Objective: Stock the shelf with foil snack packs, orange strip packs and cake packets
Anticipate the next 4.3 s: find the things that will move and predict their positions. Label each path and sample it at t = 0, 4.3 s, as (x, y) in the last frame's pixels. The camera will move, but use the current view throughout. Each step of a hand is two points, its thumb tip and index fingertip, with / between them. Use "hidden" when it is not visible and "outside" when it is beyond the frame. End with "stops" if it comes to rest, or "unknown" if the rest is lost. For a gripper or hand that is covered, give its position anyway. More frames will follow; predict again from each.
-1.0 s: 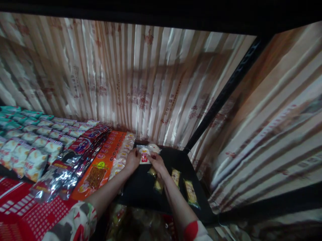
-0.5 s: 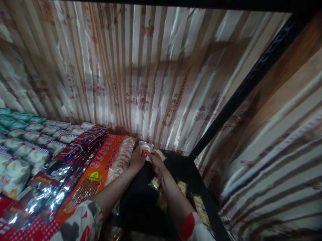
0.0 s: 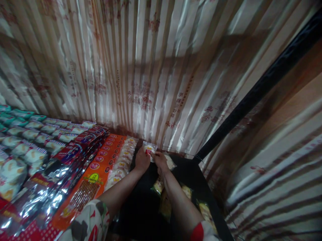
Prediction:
round white rice cake packet with red label: (149, 150) (140, 149)
left hand: (146, 154)/(147, 148) outside/(129, 228)
right hand: (151, 151)/(152, 154) outside/(133, 238)

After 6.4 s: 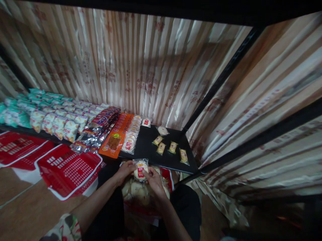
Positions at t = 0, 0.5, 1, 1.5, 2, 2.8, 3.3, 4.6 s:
round white rice cake packet with red label: (141, 170) (142, 159) (145, 150) (146, 137) (148, 129) (147, 124) stops
small yellow cake packet: (158, 141) (158, 141) (158, 141) (158, 141) (160, 140) (162, 140) (162, 140) (165, 148)
left hand: (139, 167)/(138, 165) (139, 157)/(138, 157) (139, 148)/(141, 144) (145, 139)/(144, 134) (148, 132)/(147, 128) (148, 131)/(148, 127) (147, 131)/(147, 127) (149, 155)/(153, 152)
right hand: (143, 170)/(143, 172) (146, 159)/(144, 163) (148, 151)/(147, 150) (149, 139)/(147, 138) (151, 131)/(150, 131) (150, 128)/(149, 127) (150, 127)/(150, 126) (154, 143)/(152, 140)

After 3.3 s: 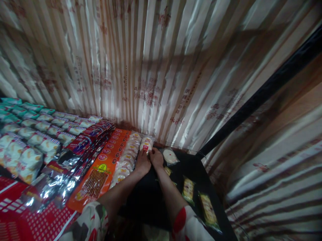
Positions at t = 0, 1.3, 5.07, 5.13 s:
small yellow cake packet: (168, 171) (175, 193) stops
left hand: (147, 159)/(146, 151) (148, 215)/(155, 206) outside outside
right hand: (151, 151)/(150, 149) (156, 187)/(153, 179) outside outside

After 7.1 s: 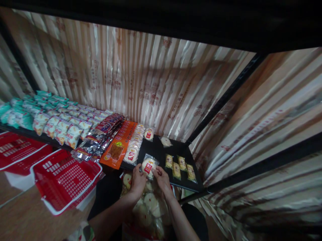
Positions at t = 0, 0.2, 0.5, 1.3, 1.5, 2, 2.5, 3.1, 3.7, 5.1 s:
round white rice cake packet with red label: (148, 167) (149, 163) (150, 158) (150, 144) (150, 142) (150, 137) stops
left hand: (145, 172)/(142, 164) (146, 172)/(146, 163) (147, 168)/(148, 161) (150, 149)/(149, 146) (150, 147)/(149, 144) unknown
right hand: (153, 169)/(152, 168) (153, 166)/(152, 165) (152, 162)/(153, 159) (154, 147)/(154, 145) (154, 145)/(154, 143) (153, 141)/(153, 139) (153, 140)/(153, 138) (153, 144)/(153, 141) (150, 163)/(149, 157) (157, 212)/(155, 202)

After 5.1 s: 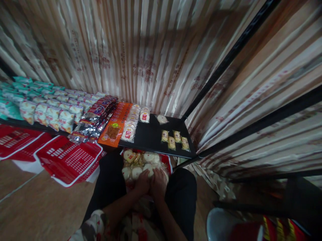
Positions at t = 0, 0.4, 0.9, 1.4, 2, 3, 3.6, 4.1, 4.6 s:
round white rice cake packet with red label: (149, 171) (150, 171) (150, 174) (150, 176) (150, 176) (147, 171) (151, 167) (153, 170) (153, 163)
left hand: (148, 180)/(151, 172) (149, 182)/(149, 172) (149, 182)/(148, 173) (146, 177)/(149, 173) (147, 173)/(149, 171) (147, 167)/(145, 160) (150, 168)/(149, 164) (150, 168)/(151, 166) (151, 159)/(151, 159)
right hand: (155, 177)/(153, 170) (155, 175)/(153, 169) (156, 177)/(153, 172) (156, 176)/(154, 172) (158, 173)/(156, 169) (153, 173)/(153, 177) (154, 173)/(153, 175) (157, 171)/(160, 165) (156, 164)/(157, 163)

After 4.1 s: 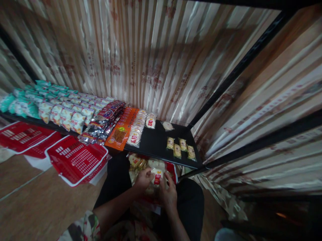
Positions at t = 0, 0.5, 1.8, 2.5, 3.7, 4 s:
round white rice cake packet with red label: (157, 177) (157, 170) (154, 136) (152, 129) (152, 124) (152, 124)
left hand: (155, 175)/(155, 173) (155, 165)/(156, 166) (150, 142)/(150, 135) (151, 137)/(152, 131) (151, 133)/(151, 128) (150, 133)/(151, 128)
right hand: (161, 179)/(164, 173) (161, 171)/(162, 170) (156, 138)/(156, 137) (155, 130)/(155, 129) (155, 126)/(155, 125) (155, 126)/(155, 124)

